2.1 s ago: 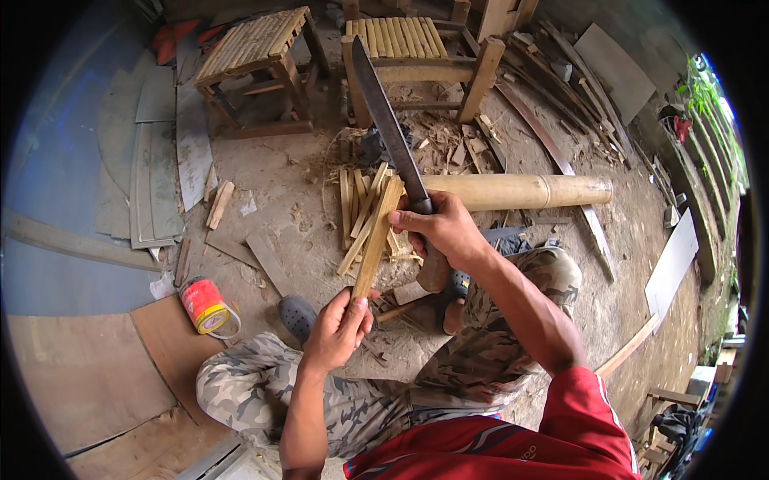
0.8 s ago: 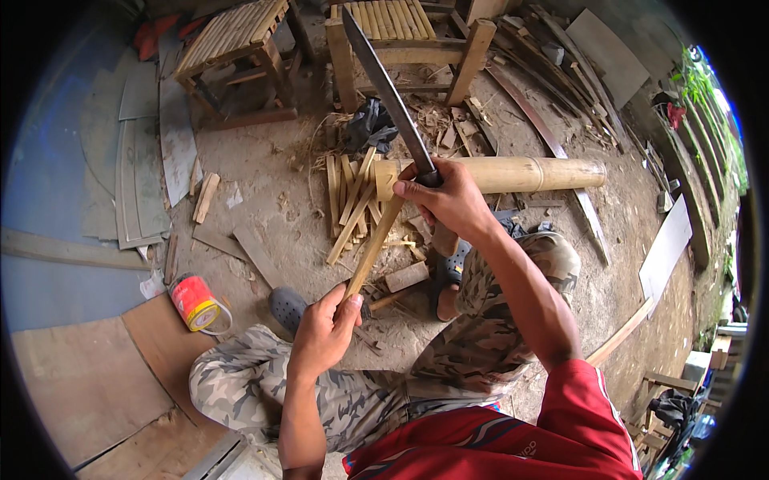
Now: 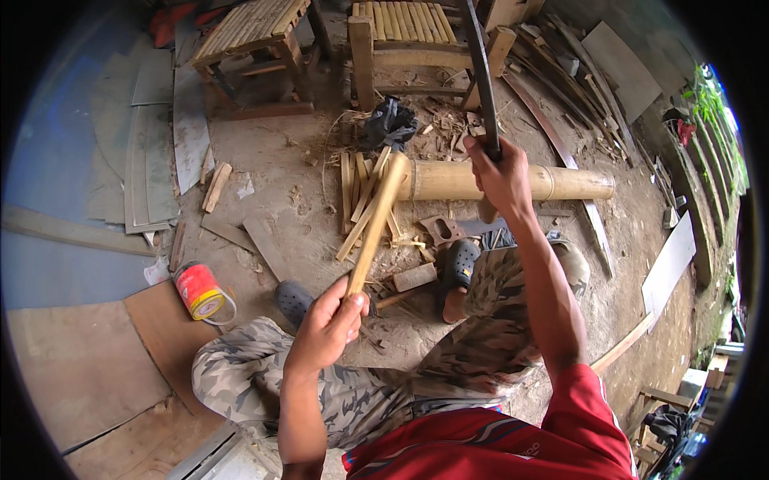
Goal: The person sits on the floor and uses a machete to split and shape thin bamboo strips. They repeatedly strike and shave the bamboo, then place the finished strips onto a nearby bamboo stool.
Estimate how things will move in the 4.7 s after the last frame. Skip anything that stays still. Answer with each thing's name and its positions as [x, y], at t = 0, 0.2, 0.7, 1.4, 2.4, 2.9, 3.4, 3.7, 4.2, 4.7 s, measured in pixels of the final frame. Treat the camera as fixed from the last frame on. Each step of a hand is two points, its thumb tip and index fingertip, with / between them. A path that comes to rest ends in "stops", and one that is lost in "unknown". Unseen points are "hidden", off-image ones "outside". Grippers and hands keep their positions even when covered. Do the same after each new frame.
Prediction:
machete: [484, 90] [382, 185] [344, 227] [371, 205] [355, 259] [364, 228] [371, 243] [394, 203] [381, 219] [357, 259]
thin bamboo strip: [375, 230] [356, 229] [357, 245] [365, 260] [363, 246] [364, 254] [370, 254] [379, 250] [375, 253] [363, 244]
left hand: [361, 297]/[370, 290] [366, 293]/[367, 278] [380, 309]/[365, 259] [385, 320]/[371, 268] [383, 305]/[375, 276] [382, 311]/[365, 273] [384, 314]/[364, 260] [390, 319]/[371, 262] [386, 316]/[375, 264] [352, 277]/[369, 274]
right hand: [462, 147]/[468, 159] [427, 212]/[436, 218] [400, 243]/[409, 240] [421, 221]/[429, 220] [411, 267]/[419, 261] [419, 235]/[425, 234] [421, 240]/[427, 234] [433, 217]/[441, 213] [433, 214]/[436, 211] [412, 267]/[420, 261]

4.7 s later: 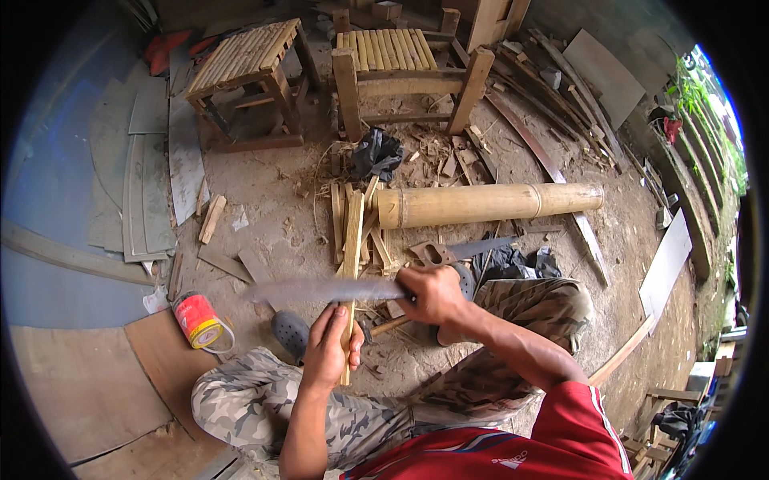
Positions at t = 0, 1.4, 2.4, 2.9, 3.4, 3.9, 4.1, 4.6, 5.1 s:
machete: [346, 289] [352, 295] [434, 175] [356, 273] [358, 262] [324, 269] [333, 258] [332, 270] [361, 252]
thin bamboo strip: [350, 276] [355, 282] [363, 285] [354, 281] [347, 282] [328, 281] [334, 279] [342, 282] [356, 273]
left hand: [341, 308]/[357, 304] [351, 315]/[350, 294] [351, 323]/[352, 295] [360, 322]/[352, 294] [353, 311]/[347, 289] [336, 308]/[330, 285] [341, 308]/[337, 283] [350, 314]/[341, 287] [362, 318]/[351, 286]
right hand: [400, 294]/[408, 288] [404, 279]/[412, 277] [464, 206]/[470, 212] [410, 275]/[416, 271] [400, 279]/[406, 273] [376, 273]/[383, 270] [376, 259]/[392, 263] [385, 262]/[392, 267] [402, 257]/[412, 257]

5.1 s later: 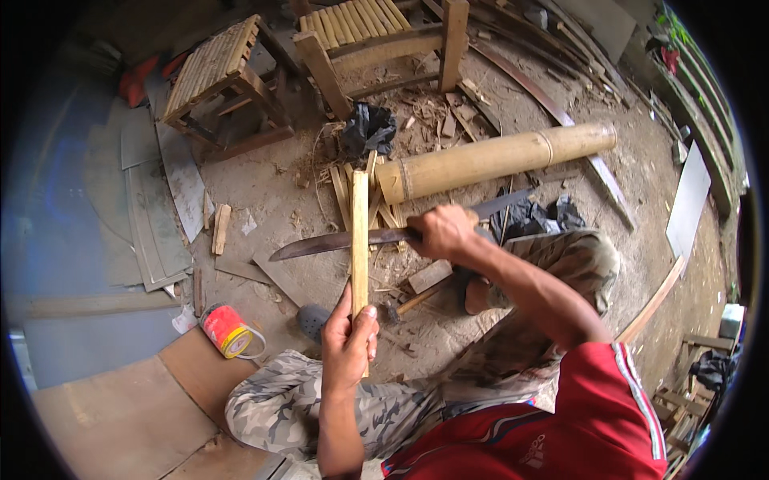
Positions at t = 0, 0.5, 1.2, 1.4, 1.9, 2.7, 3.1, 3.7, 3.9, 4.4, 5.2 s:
machete: [367, 236] [373, 193] [359, 308] [365, 288] [374, 234] [413, 151] [359, 296] [366, 276] [369, 257] [368, 267] [364, 259]
thin bamboo strip: [359, 264] [336, 256] [361, 259] [363, 256] [363, 263] [362, 255] [363, 251] [362, 254] [370, 253] [374, 258] [365, 251]
left hand: [372, 311]/[357, 277] [346, 299]/[339, 273] [364, 306]/[373, 291] [366, 303]/[374, 285] [365, 302]/[363, 276] [369, 310]/[364, 281] [378, 308]/[369, 282] [377, 302]/[381, 293] [383, 307]/[377, 283] [387, 310]/[371, 282] [378, 307]/[364, 282]
right hand: [410, 234]/[422, 232] [421, 228]/[435, 233] [417, 280]/[421, 270] [423, 272]/[423, 267] [432, 229]/[435, 225] [461, 184]/[470, 186] [419, 278]/[427, 273] [422, 267]/[429, 258] [422, 248]/[429, 246] [417, 251]/[427, 248] [420, 255]/[428, 248]

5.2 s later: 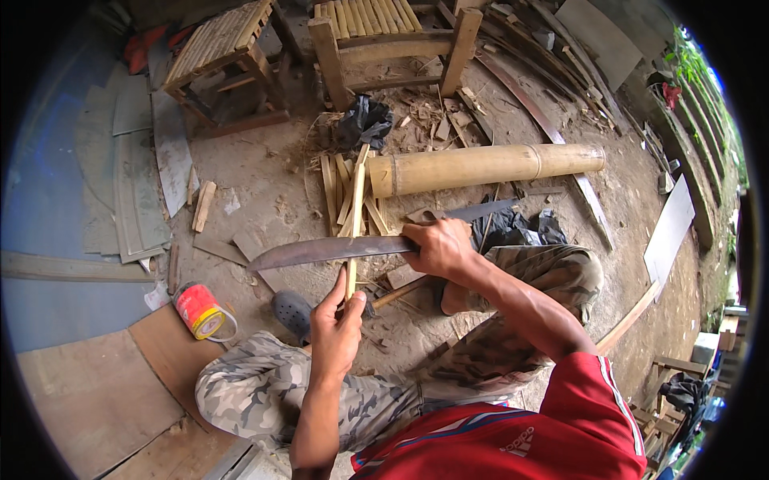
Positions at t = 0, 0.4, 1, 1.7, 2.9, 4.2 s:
machete: [351, 247] [356, 253] [421, 146] [352, 258] [365, 219] [373, 198]
left hand: [362, 295]/[350, 269] [370, 296]/[362, 272] [367, 306]/[356, 278] [359, 297]/[351, 273] [351, 299]/[361, 302] [358, 304]/[364, 291]
right hand: [407, 248]/[416, 243] [408, 253]/[415, 250] [455, 182]/[461, 188] [405, 258]/[410, 253] [419, 226]/[428, 224] [421, 209]/[426, 203]

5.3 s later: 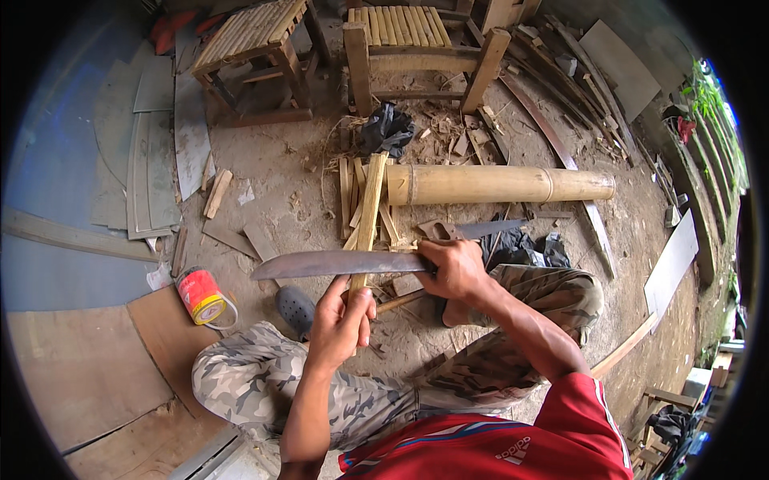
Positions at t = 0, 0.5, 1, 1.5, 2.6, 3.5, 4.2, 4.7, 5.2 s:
machete: [358, 262] [361, 261] [356, 277] [366, 249] [432, 141] [430, 64] [529, 69] [591, 134] [584, 145]
thin bamboo strip: [365, 238] [363, 242] [373, 242] [371, 245] [381, 248] [368, 209] [350, 198] [444, 97] [440, 31]
left hand: [365, 290]/[369, 275] [352, 285]/[365, 271] [362, 291]/[363, 264] [360, 292]/[360, 264] [368, 300]/[377, 286] [363, 267]/[370, 255] [355, 225]/[357, 202] [451, 93]/[443, 104] [444, 37]/[440, 39]
right hand: [416, 270]/[427, 259] [419, 265]/[426, 255] [412, 263]/[423, 266] [420, 256]/[427, 251] [437, 209]/[440, 197] [397, 133]/[396, 134] [493, 91]/[491, 90] [574, 154]/[567, 156] [575, 178]/[573, 184]

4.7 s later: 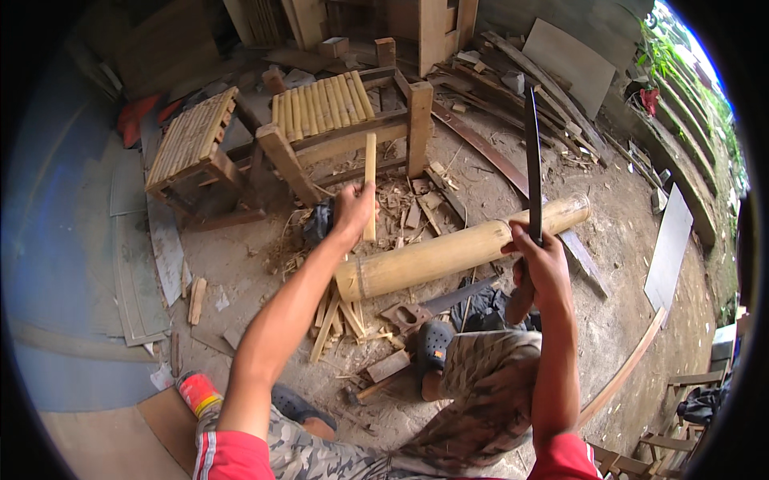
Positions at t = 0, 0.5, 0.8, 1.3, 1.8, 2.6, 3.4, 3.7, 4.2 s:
machete: [533, 192] [532, 200] [524, 193] [511, 190] [503, 185] [500, 187] [461, 118] [447, 99] [445, 95]
thin bamboo strip: [370, 186] [365, 96] [388, 92] [364, 99] [357, 102] [366, 99] stops
thin bamboo strip: [363, 94] [363, 94] [374, 93] [382, 92] stops
wooden stool frame with corner posts and bamboo slats: [339, 122] [339, 122] [339, 122] [339, 122] [339, 122] [339, 122] [339, 122] [343, 146] [344, 151]
left hand: [373, 182]/[369, 195] [369, 103]/[366, 106] [387, 102]/[384, 105] [369, 93]/[362, 94] [370, 101]/[368, 102] [359, 100]/[356, 100] [360, 175]/[352, 171] [351, 171]/[346, 168] [356, 166]/[352, 166]
right hand: [514, 228]/[510, 225] [523, 248]/[523, 253] [516, 247]/[516, 250] [504, 244]/[505, 248] [497, 239]/[498, 244] [491, 240]/[492, 246] [436, 125]/[442, 138] [424, 121]/[430, 131] [425, 122]/[433, 132]

